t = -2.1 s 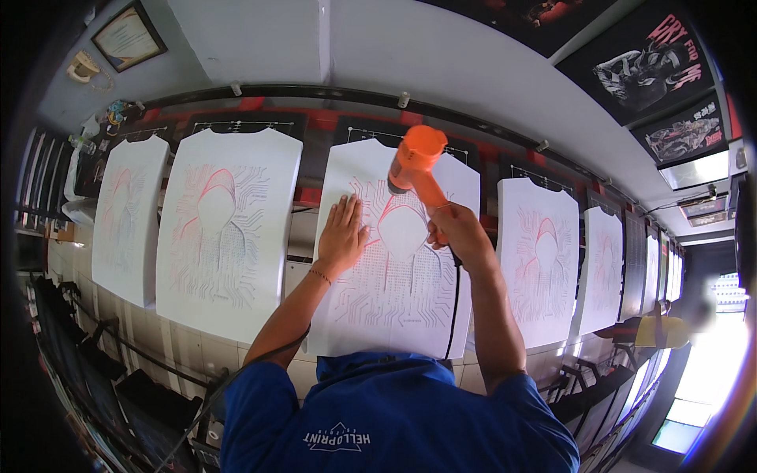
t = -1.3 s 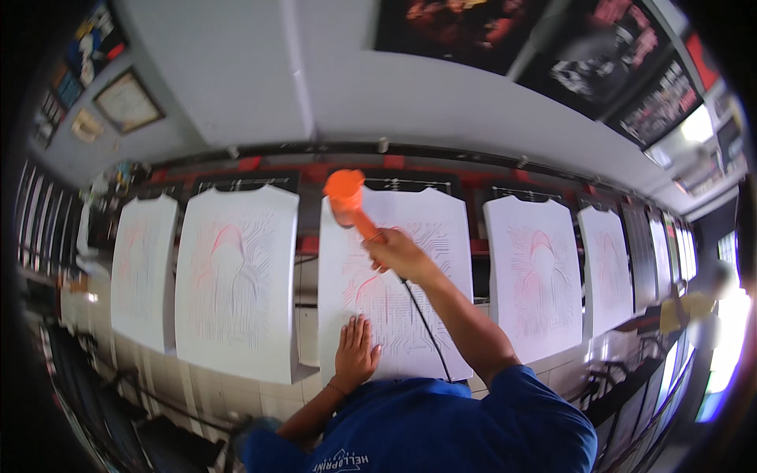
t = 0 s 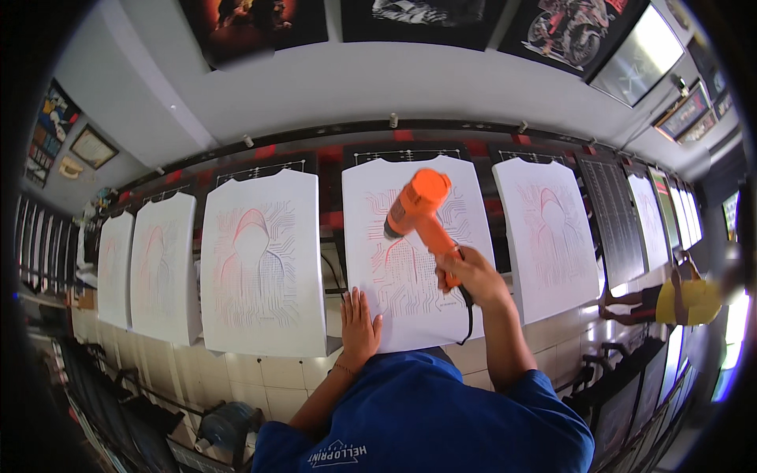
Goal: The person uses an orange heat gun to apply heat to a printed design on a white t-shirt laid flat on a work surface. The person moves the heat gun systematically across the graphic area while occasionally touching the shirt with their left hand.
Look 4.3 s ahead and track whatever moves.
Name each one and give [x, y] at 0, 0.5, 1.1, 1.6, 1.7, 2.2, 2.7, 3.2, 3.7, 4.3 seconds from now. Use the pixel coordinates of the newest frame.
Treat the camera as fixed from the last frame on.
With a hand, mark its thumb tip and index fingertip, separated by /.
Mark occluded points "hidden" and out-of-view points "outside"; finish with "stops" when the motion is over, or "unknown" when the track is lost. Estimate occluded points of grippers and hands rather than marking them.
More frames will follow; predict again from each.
orange heat gun with black cord: [420, 209] [372, 160] [373, 164] [372, 167] [374, 167] [375, 182] [385, 159] [399, 190] [395, 163] [404, 161]
left hand: [379, 317]/[360, 294] [345, 275]/[326, 255] [344, 270]/[323, 248] [345, 271]/[323, 247] [344, 271]/[323, 246] [278, 341]/[281, 333] outside/[142, 445] outside [340, 457]/[347, 452] [405, 433]/[403, 436]
right hand: [435, 256]/[435, 265] [391, 181]/[394, 193] [397, 192]/[401, 201] [395, 193]/[401, 204] [398, 195]/[403, 204] [407, 211]/[413, 220] [409, 188]/[412, 198] [430, 216]/[435, 224] [421, 190]/[424, 199] [424, 190]/[427, 200]

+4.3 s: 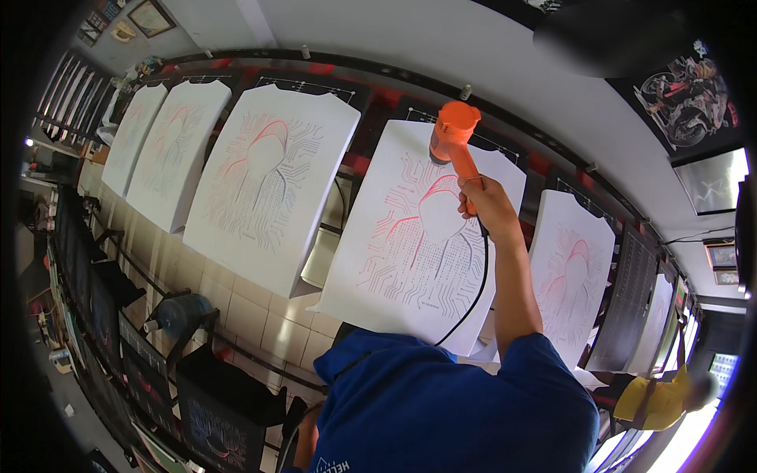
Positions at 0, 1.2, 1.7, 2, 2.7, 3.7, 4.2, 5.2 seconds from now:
orange heat gun with black cord: [454, 138] [442, 166] [419, 161] [397, 167] [413, 179] [432, 166] [469, 155] [510, 172]
left hand: [331, 400]/[328, 402] [233, 263]/[245, 269] [233, 263]/[243, 267] [232, 263]/[243, 268] [236, 271]/[242, 272] [347, 221]/[345, 203] stops
right hand: [462, 179]/[460, 190] [456, 214]/[456, 224] [431, 211]/[432, 220] [414, 214]/[417, 224] [426, 229]/[429, 240] [438, 218]/[438, 228] [479, 197]/[475, 207] [512, 210]/[506, 221]

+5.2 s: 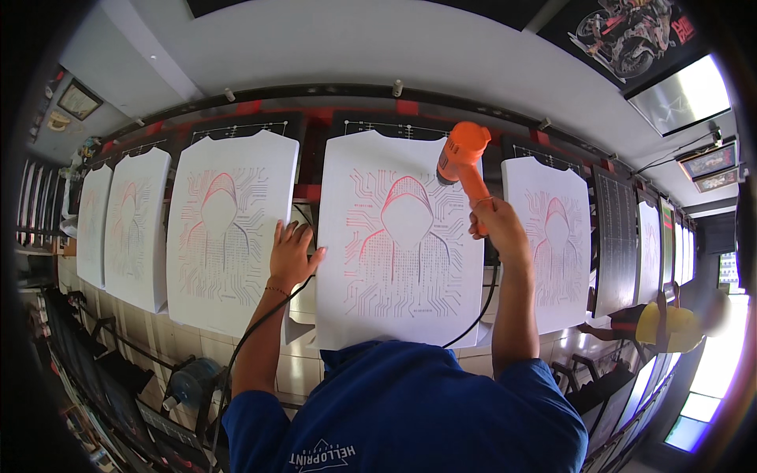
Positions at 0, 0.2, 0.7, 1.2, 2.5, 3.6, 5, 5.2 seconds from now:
orange heat gun with black cord: [464, 158] [471, 155] [476, 164] [466, 175] [470, 198] [427, 159] [404, 178] [399, 185]
right hand: [475, 197]/[473, 208] [479, 196]/[476, 206] [488, 202]/[484, 213] [478, 218]/[477, 228] [481, 248]/[480, 256] [449, 203]/[448, 213] [431, 222]/[434, 230] [425, 234]/[428, 240]

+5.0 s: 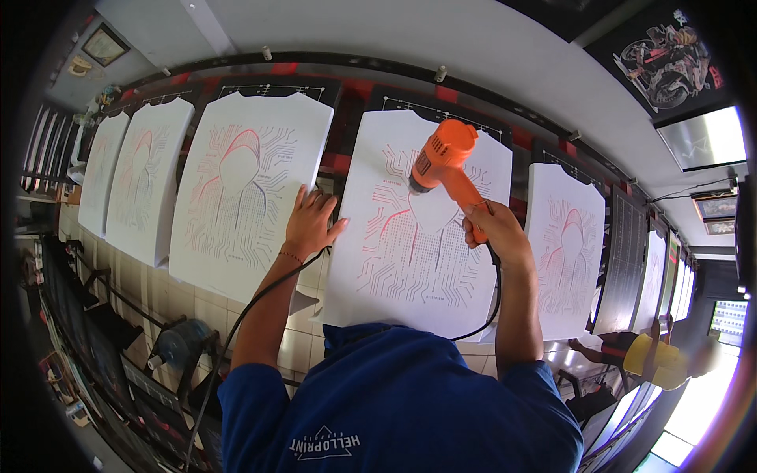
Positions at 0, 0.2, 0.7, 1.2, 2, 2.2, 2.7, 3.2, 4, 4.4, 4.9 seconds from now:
orange heat gun with black cord: [444, 161] [437, 167] [426, 197] [404, 187] [422, 194] [443, 203] [448, 214] [421, 220] [431, 237] [417, 250] [381, 242]
left hand: [343, 220]/[333, 199] [343, 221]/[333, 198] [341, 217]/[332, 196] [326, 215]/[321, 200] outside outside [333, 341]/[335, 330] [229, 272]/[219, 264] [214, 263]/[197, 272] stops
right hand: [465, 208]/[465, 217] [457, 220]/[457, 227] [450, 248]/[449, 255] [417, 243]/[419, 252] [434, 250]/[433, 260] [445, 254]/[442, 264] [451, 266]/[447, 275] [434, 276]/[432, 283] [443, 292]/[440, 297] [438, 303]/[436, 307] [410, 293]/[412, 298]

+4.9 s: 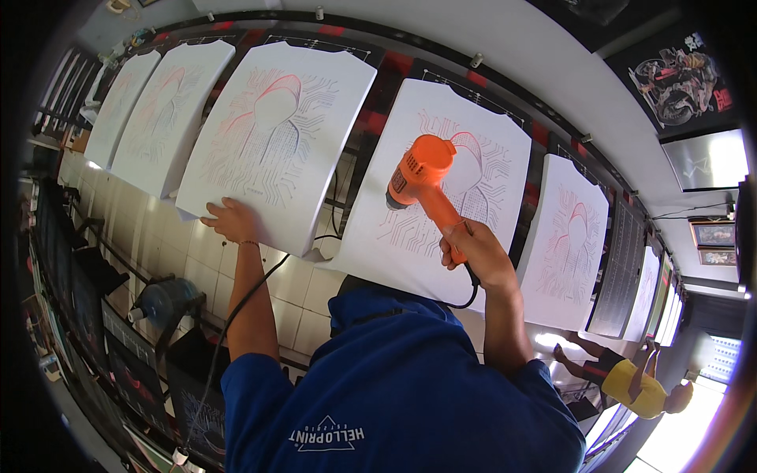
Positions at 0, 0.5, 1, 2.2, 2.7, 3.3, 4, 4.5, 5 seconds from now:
orange heat gun with black cord: [421, 176] [407, 196] [427, 184] [440, 198] [435, 231] [473, 228] [470, 196] [459, 194] [475, 171]
left hand: [225, 198]/[207, 206] [225, 197]/[207, 206] [226, 196]/[208, 205] [225, 196]/[207, 205] [225, 196]/[207, 205] [224, 198]/[207, 205] [229, 198]/[210, 201] [273, 184]/[252, 172] [403, 193]/[399, 164]
right hand: [444, 228]/[441, 238] [433, 250]/[431, 256] [439, 244]/[439, 249] [452, 261]/[449, 267] [463, 282]/[460, 287] [482, 286]/[478, 291] [476, 254]/[471, 260] [473, 250]/[468, 256] [484, 221]/[478, 231]

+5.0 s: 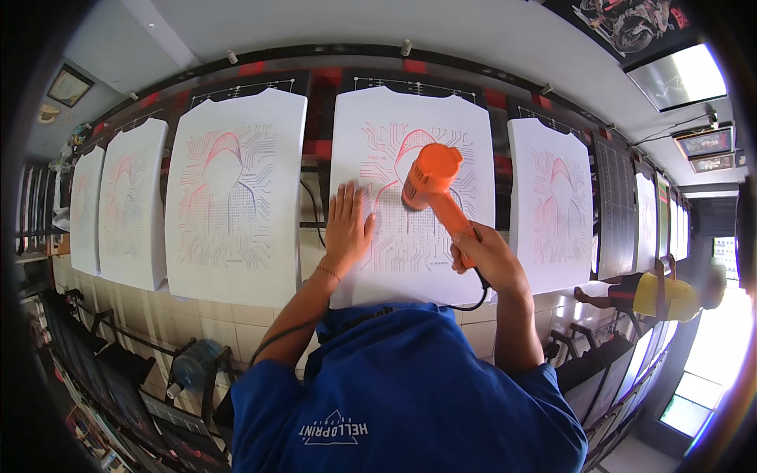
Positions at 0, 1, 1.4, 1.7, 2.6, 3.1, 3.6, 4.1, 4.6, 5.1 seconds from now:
orange heat gun with black cord: [433, 182] [452, 206] [457, 224] [467, 218] [472, 162] [485, 171] [499, 195] [480, 177] [493, 164] [505, 176]
left hand: [372, 215]/[359, 188] [384, 204]/[374, 176] [384, 223]/[372, 195] [385, 246]/[372, 218] [389, 231]/[376, 202] [393, 181]/[384, 153] [392, 155]/[383, 128] [387, 218]/[380, 188] [387, 148]/[378, 122] [386, 165]/[378, 138]
right hand: [455, 233]/[453, 242] [468, 262]/[466, 265] [481, 278]/[478, 277] [492, 268]/[488, 271] [493, 209]/[487, 218] [500, 218]/[496, 226] [514, 245]/[507, 249] [493, 229]/[487, 238] [511, 210]/[505, 217] [511, 223]/[507, 231]

